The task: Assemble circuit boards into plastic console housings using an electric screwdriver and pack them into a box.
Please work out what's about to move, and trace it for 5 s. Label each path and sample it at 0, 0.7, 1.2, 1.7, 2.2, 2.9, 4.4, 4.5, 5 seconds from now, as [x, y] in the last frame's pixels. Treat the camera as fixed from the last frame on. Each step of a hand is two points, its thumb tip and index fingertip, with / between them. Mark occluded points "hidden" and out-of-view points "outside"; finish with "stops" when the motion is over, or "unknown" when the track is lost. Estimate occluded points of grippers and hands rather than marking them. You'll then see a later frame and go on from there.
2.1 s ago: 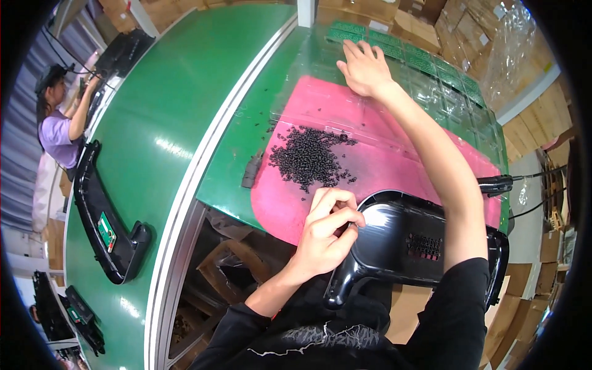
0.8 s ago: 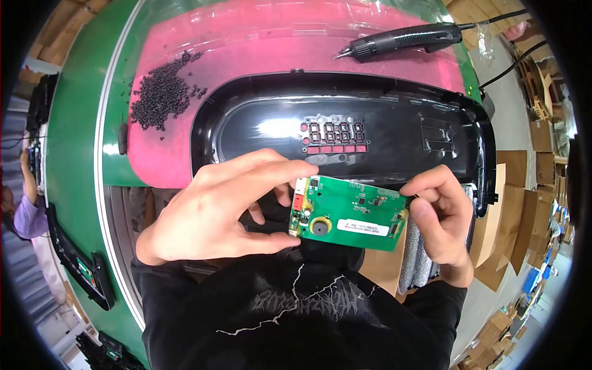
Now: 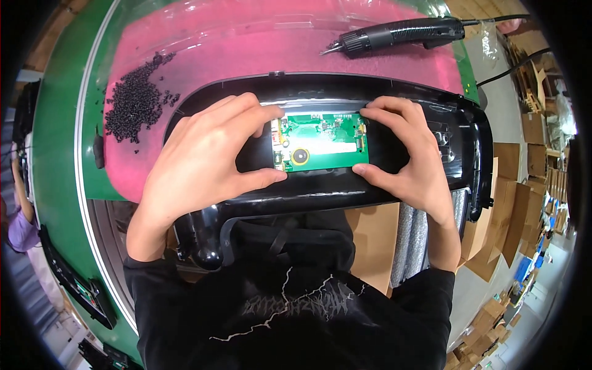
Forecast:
black electric screwdriver: [398, 34] [398, 34] [398, 34] outside [434, 105] [431, 189] [472, 111] [472, 103] [446, 157]
left hand: [264, 172]/[278, 115] [264, 171]/[281, 111] [275, 179]/[269, 96] [277, 155]/[264, 102] [290, 175]/[296, 131] [284, 172]/[289, 164] [280, 169]/[272, 160] [280, 165]/[269, 158] [279, 166]/[275, 158]
right hand: [367, 165]/[371, 115] [369, 166]/[372, 115] [415, 60]/[422, 23] outside unknown

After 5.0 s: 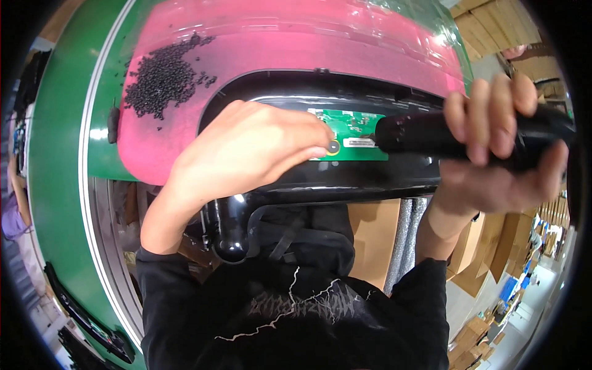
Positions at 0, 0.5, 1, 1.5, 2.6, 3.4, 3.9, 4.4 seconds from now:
black electric screwdriver: [467, 136] [449, 164] [444, 142] [446, 105] [440, 154] [435, 170] [449, 174] [469, 175]
left hand: [315, 151]/[311, 144] [317, 150]/[314, 138] [312, 137]/[315, 116] [304, 105]/[280, 113] [314, 140]/[313, 125] [318, 137]/[297, 131] [315, 158]/[307, 143] [319, 176]/[330, 120]

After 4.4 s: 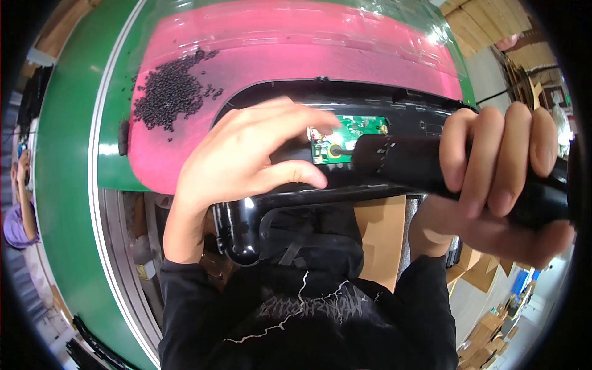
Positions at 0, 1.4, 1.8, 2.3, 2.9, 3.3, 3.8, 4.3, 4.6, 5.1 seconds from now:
black plastic console housing: [344, 148] [342, 148] [239, 61] [44, 122] [69, 277] stops
green circuit board: [348, 139] [348, 139] [147, 105] hidden hidden hidden [74, 282] stops
black electric screwdriver: [461, 168] [423, 53] stops
black plastic console housing: hidden hidden hidden hidden [386, 232] [507, 253] [465, 255] [361, 152] [346, 155] [346, 155]
left hand: [317, 180]/[326, 126] [223, 219]/[235, 199] [93, 262]/[105, 238] [44, 238]/[47, 199] [76, 135]/[83, 132] [364, 232]/[376, 213] [356, 301]/[400, 259] [230, 227]/[237, 241] [229, 170]/[225, 165] [276, 158]/[263, 170]
right hand: [549, 262]/[536, 144] [493, 78]/[478, 66] [512, 175]/[524, 181] [406, 211]/[418, 206] [400, 224]/[391, 234] [521, 264]/[513, 257] [548, 221]/[539, 196] [423, 203]/[413, 169] [382, 26]/[390, 24] outside

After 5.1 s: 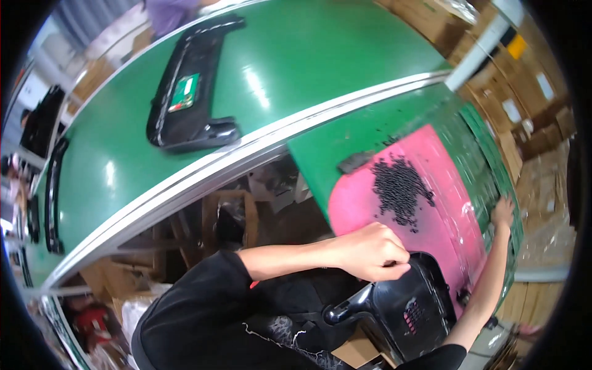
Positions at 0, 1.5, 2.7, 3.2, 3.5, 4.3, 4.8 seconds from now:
black electric screwdriver: [478, 285] [478, 285] [478, 285] [478, 285] [478, 285] [485, 283] [482, 311]
green circuit board: hidden [417, 326] [422, 287] [424, 285] [423, 289] [428, 293] [428, 293]
left hand: [402, 265]/[390, 262] [376, 321]/[414, 301] unknown
right hand: [499, 209]/[502, 195] [413, 345]/[419, 334] [411, 316]/[435, 296] [410, 315]/[434, 295] [408, 321]/[437, 297] [513, 277]/[510, 272] [516, 327]/[517, 298]

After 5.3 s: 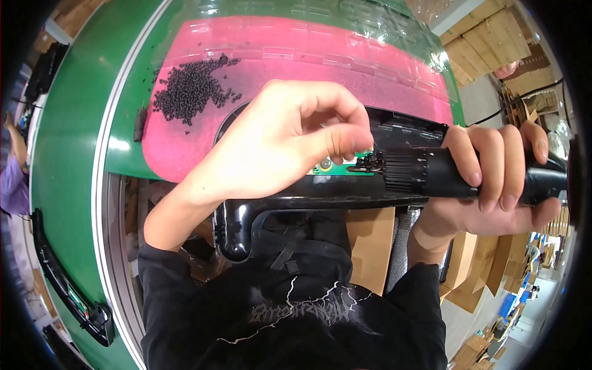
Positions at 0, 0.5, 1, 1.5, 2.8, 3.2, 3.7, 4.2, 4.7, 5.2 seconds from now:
black electric screwdriver: [467, 174] [467, 188] [468, 188] [462, 137] [408, 152] [386, 138] [383, 116] [368, 110] [364, 143] [391, 130]
left hand: [357, 144]/[359, 141] [346, 167]/[348, 149] [351, 175]/[364, 151] [304, 132]/[300, 131] [310, 171]/[311, 157] [307, 153]/[304, 142] [307, 148]/[293, 137] [298, 153]/[294, 141] [310, 155]/[307, 140] [308, 152]/[306, 131]
right hand: [552, 211]/[542, 153] [539, 262]/[546, 198] [534, 258]/[537, 193] [516, 165]/[472, 105] [528, 191]/[487, 112] [521, 192]/[469, 101] [476, 130]/[396, 78] [451, 106]/[372, 71] [519, 202]/[452, 99] [538, 185]/[471, 73]

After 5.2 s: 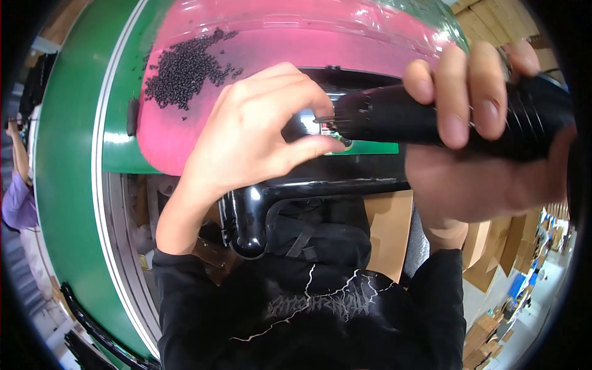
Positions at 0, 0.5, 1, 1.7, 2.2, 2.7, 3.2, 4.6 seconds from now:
black electric screwdriver: [444, 116] [447, 133] [414, 157] [458, 167] [452, 166] [476, 152] [493, 129] [467, 128]
left hand: [322, 134]/[318, 110] [310, 116]/[306, 108] [319, 121]/[311, 113] [331, 147]/[334, 132] [321, 147]/[320, 129] [328, 171]/[331, 108] [285, 115]/[286, 95] [296, 134]/[307, 127]

